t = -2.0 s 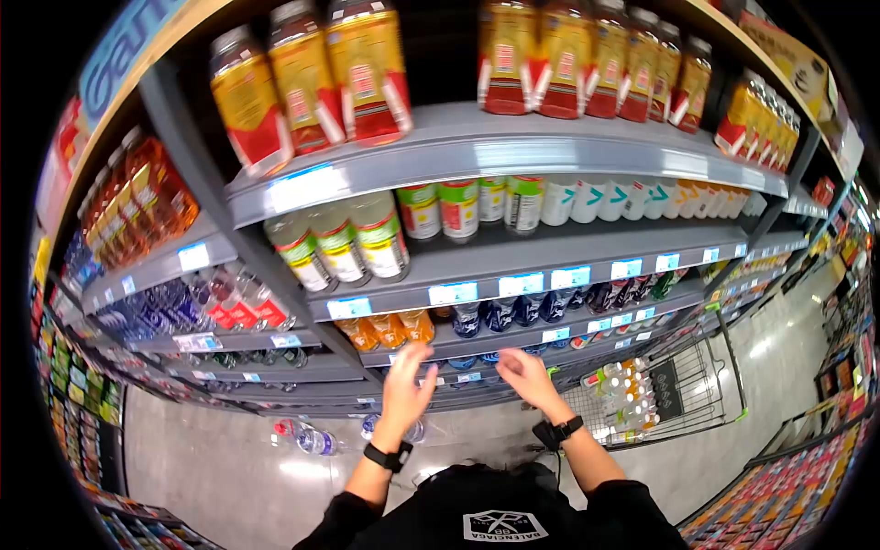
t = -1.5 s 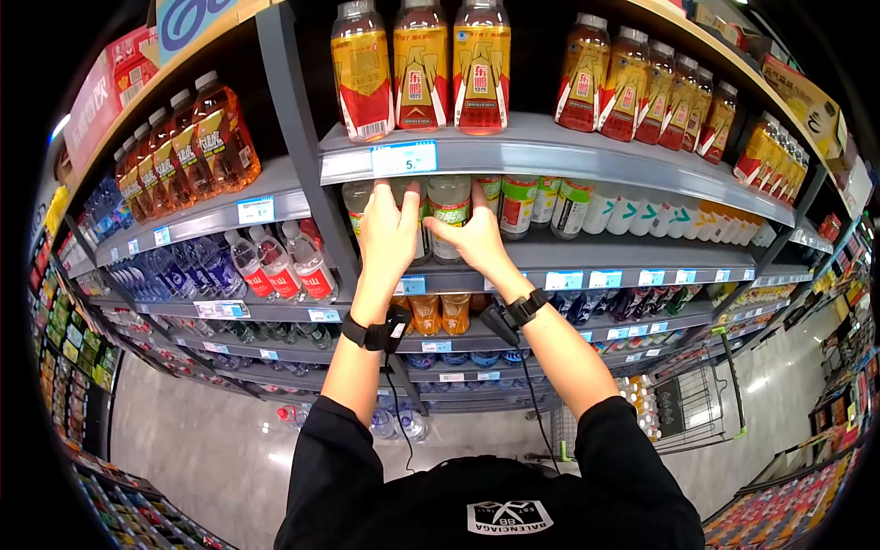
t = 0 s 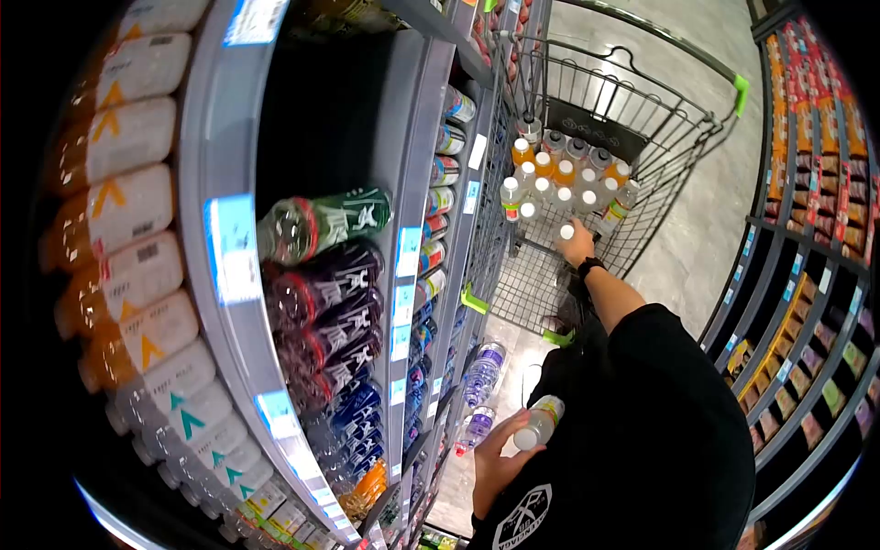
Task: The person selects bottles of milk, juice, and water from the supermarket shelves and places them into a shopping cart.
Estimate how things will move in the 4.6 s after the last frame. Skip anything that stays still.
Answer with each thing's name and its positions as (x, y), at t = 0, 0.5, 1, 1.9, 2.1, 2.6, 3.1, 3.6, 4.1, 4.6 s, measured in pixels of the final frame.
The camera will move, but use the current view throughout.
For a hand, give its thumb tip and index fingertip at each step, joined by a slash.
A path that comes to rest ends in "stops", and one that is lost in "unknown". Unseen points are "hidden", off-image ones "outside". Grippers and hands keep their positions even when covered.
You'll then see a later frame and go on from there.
clear bottle with green and white label: (564, 238) (551, 223) (551, 223) hidden hidden hidden hidden hidden hidden hidden
clear bottle with green and white label: (539, 422) (531, 386) (540, 286) hidden hidden hidden hidden hidden hidden hidden
clear bottle with green and white label: (321, 548) (321, 548) (321, 548) (321, 548) (321, 548) (321, 548) outside outside (496, 473) (581, 279)
left hand: (542, 442)/(527, 414) (537, 392)/(520, 371) (540, 333)/(527, 317) (521, 409)/(513, 397) (502, 434)/(494, 422) outside outside outside (490, 513)/(469, 501) (513, 421)/(507, 410)
right hand: (556, 237)/(569, 214) (549, 284)/(537, 264) (548, 292)/(550, 264) (569, 276)/(570, 273) (583, 297)/(580, 291) (601, 382)/(601, 376) (566, 386)/(564, 371) (515, 422)/(506, 410) (499, 491)/(483, 471) (567, 280)/(585, 262)

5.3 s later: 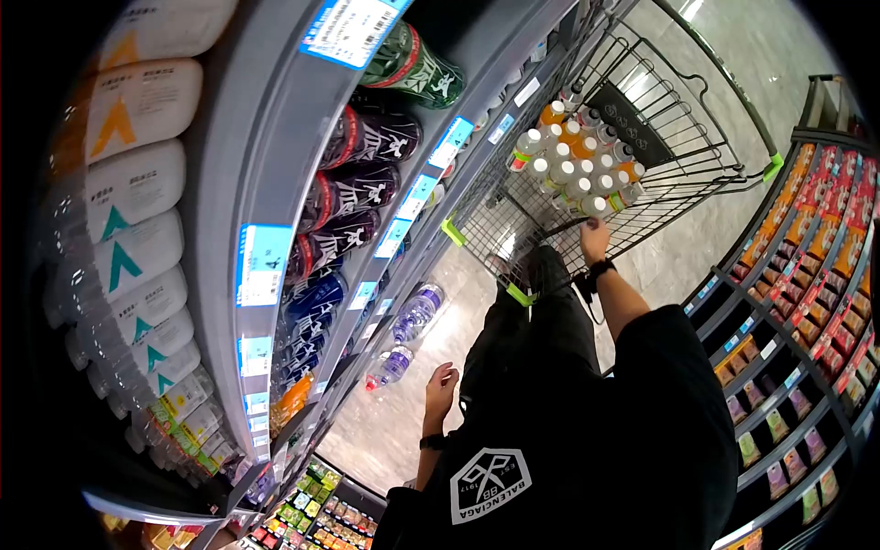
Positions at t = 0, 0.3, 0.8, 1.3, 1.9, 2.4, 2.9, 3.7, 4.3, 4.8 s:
red-label water bottle: (254, 467) (254, 467) (254, 467) (254, 467) (254, 467) (254, 467) (254, 467) (251, 470) (245, 445) (271, 462)
wire shopping cart with green trim: (594, 162) (594, 167) (576, 190) (555, 234) (488, 315) stops
left hand: (456, 369)/(452, 360) (443, 363)/(440, 353) (398, 387)/(395, 378) (409, 419)/(406, 411) (402, 446)/(398, 437) (367, 440)/(362, 432) (359, 435)/(356, 427) (271, 488)/(251, 488) (264, 463)/(251, 457) (278, 471)/(260, 475)
right hand: (580, 218)/(589, 213) (538, 284)/(543, 274) (511, 314)/(522, 293) (497, 354)/(510, 325) (511, 404)/(512, 399) (488, 427)/(491, 420) (476, 433)/(479, 427) (466, 434)/(471, 424) (461, 431)/(465, 423) (447, 397)/(450, 386)

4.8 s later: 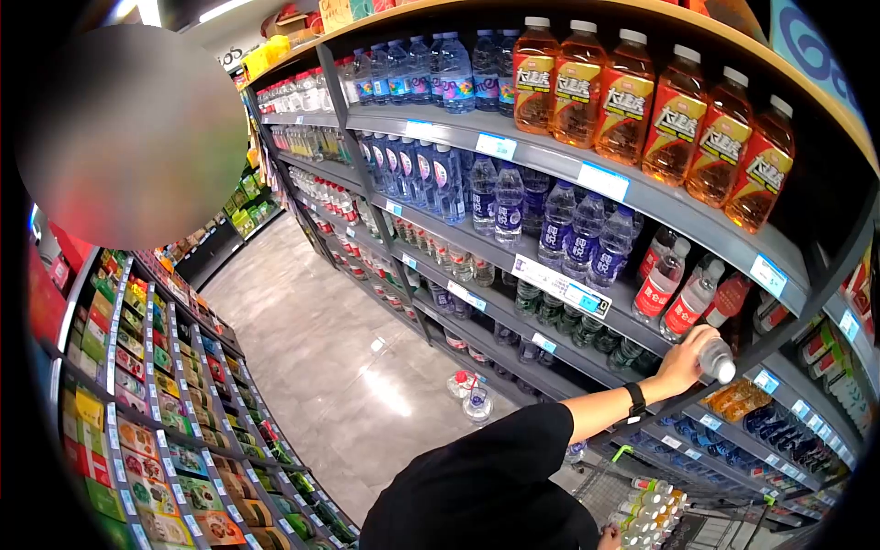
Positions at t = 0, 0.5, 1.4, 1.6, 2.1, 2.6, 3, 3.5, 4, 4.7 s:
red-label water bottle: (714, 357) (621, 476) (631, 506) (634, 484) (638, 476) stops
red-label water bottle: (690, 302) (690, 302) (690, 302) (690, 302) (690, 302) (690, 302) (699, 293) (698, 424) (625, 499) (628, 491)
left hand: (703, 362)/(715, 331) (639, 470)/(656, 462) (581, 480)/(590, 472) (567, 479)/(569, 471) (561, 484)/(558, 477) (641, 408)/(650, 395) (718, 304)/(711, 260) (697, 450)/(711, 429) (630, 491)/(642, 477) (539, 484)/(536, 472)
right hand: (610, 523)/(612, 521) (655, 501)/(670, 488) (643, 503)/(649, 504) (649, 486)/(654, 488) (639, 491)/(648, 493) (602, 533)/(601, 533) (610, 519)/(607, 520) (637, 496)/(666, 493) (628, 494)/(638, 498) (625, 489)/(628, 493)

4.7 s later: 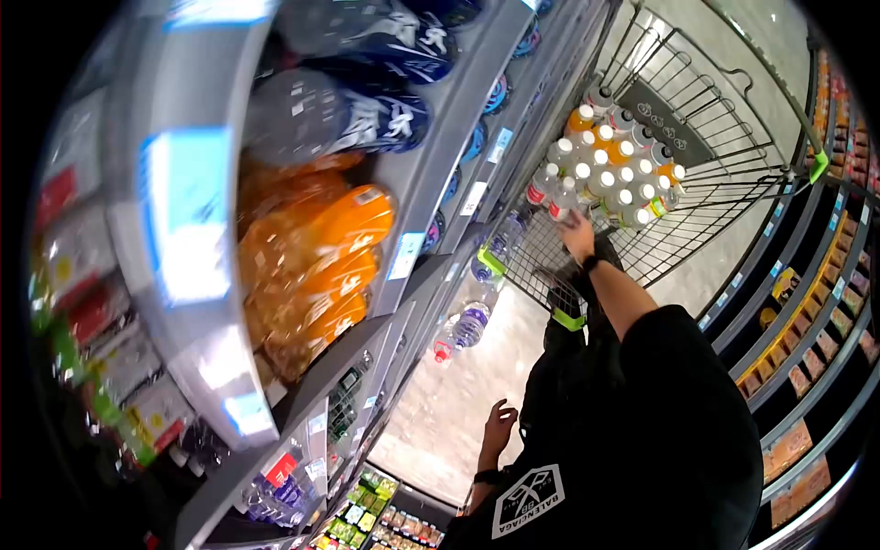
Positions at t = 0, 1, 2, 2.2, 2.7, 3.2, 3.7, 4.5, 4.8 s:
red-label water bottle: hidden (261, 464) (572, 265) (578, 214) stops
purple-label water bottle: (272, 471) (272, 471) (272, 471) (272, 471) (272, 471) (272, 471) (267, 474) (549, 367) (600, 253)
left hand: (515, 408)/(505, 396) (280, 468)/(263, 460) (514, 370)/(506, 359) (517, 395)/(513, 390) (504, 386)/(498, 375) (344, 494)/(326, 500) (258, 520)/(248, 508) (527, 422)/(516, 404) (531, 395)/(522, 379)
right hand: (556, 220)/(564, 202) (567, 356)/(565, 338) (568, 263)/(576, 252) (572, 208)/(584, 197) (603, 249)/(603, 254) (597, 349)/(598, 344) (588, 379)/(589, 367) (542, 385)/(550, 357) (591, 250)/(609, 234)

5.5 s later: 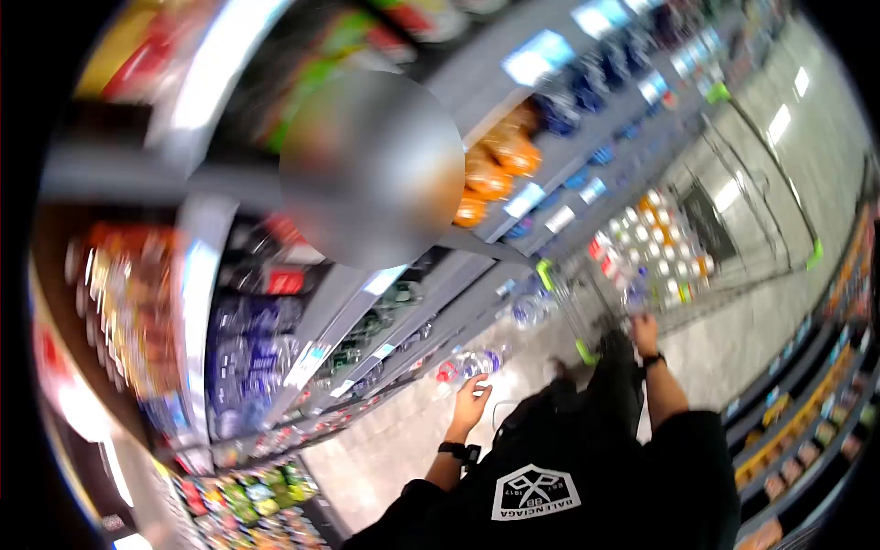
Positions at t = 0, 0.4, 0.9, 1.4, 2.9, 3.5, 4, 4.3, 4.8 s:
purple-label water bottle: (254, 349) (254, 349) (251, 347) (475, 384) (636, 289) stops
purple-label water bottle: (251, 363) (251, 363) (251, 363) (251, 363) (251, 363) (264, 365) (455, 393) (535, 349) (594, 271)
left hand: (491, 384)/(486, 372) (299, 382)/(279, 378) (225, 370)/(217, 363) (453, 429)/(435, 404) (334, 369)/(320, 362) (262, 375)/(238, 374) (422, 418)/(408, 393) (488, 400)/(491, 372) (495, 442)/(493, 436)
right hand: (631, 312)/(629, 315) (599, 361)/(597, 359) (566, 357)/(568, 347) (460, 418)/(463, 383) (584, 343)/(585, 342) (541, 367)/(550, 354) (407, 427)/(402, 397) (508, 364)/(525, 346) (588, 254)/(604, 248)

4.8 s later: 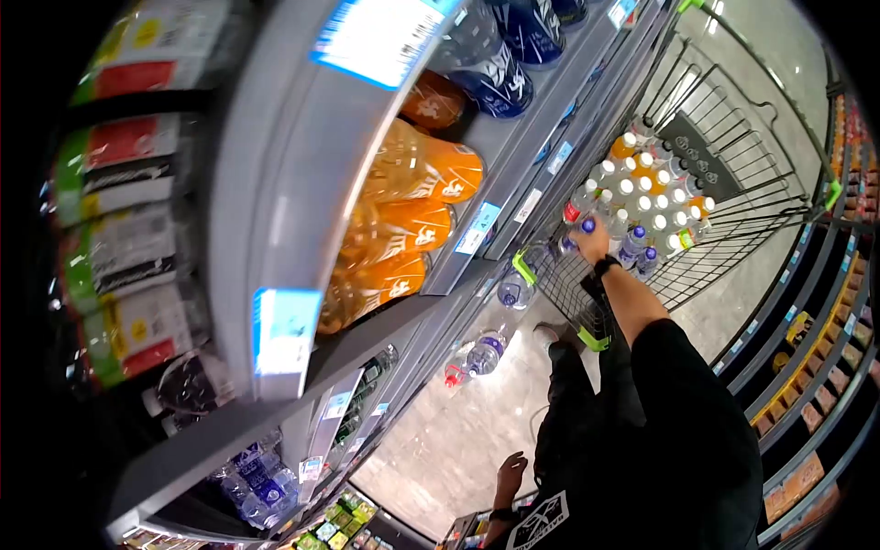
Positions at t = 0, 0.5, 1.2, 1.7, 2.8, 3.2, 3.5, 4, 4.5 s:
purple-label water bottle: (577, 236) (479, 402) stops
purple-label water bottle: (270, 496) (270, 496) (270, 496) (270, 496) (261, 488) (270, 503) (366, 535) (487, 460) (504, 396)
wire shopping cart with green trim: (660, 190) (660, 190) (656, 214) (649, 262) (554, 381) stops
left hand: (525, 456)/(521, 448) (507, 455)/(504, 446) (439, 472)/(436, 465) (464, 479)/(463, 470) (258, 521)/(242, 517) (272, 538)/(260, 531) outside (437, 510)/(434, 498) (450, 506)/(446, 496)
right hand: (569, 230)/(585, 215) (575, 320)/(579, 309) (603, 342)/(603, 334) (597, 381)/(599, 377) (580, 472)/(584, 462) (549, 495)/(555, 486) (464, 538)/(468, 532) (472, 478)/(478, 464) (490, 410)/(500, 398)

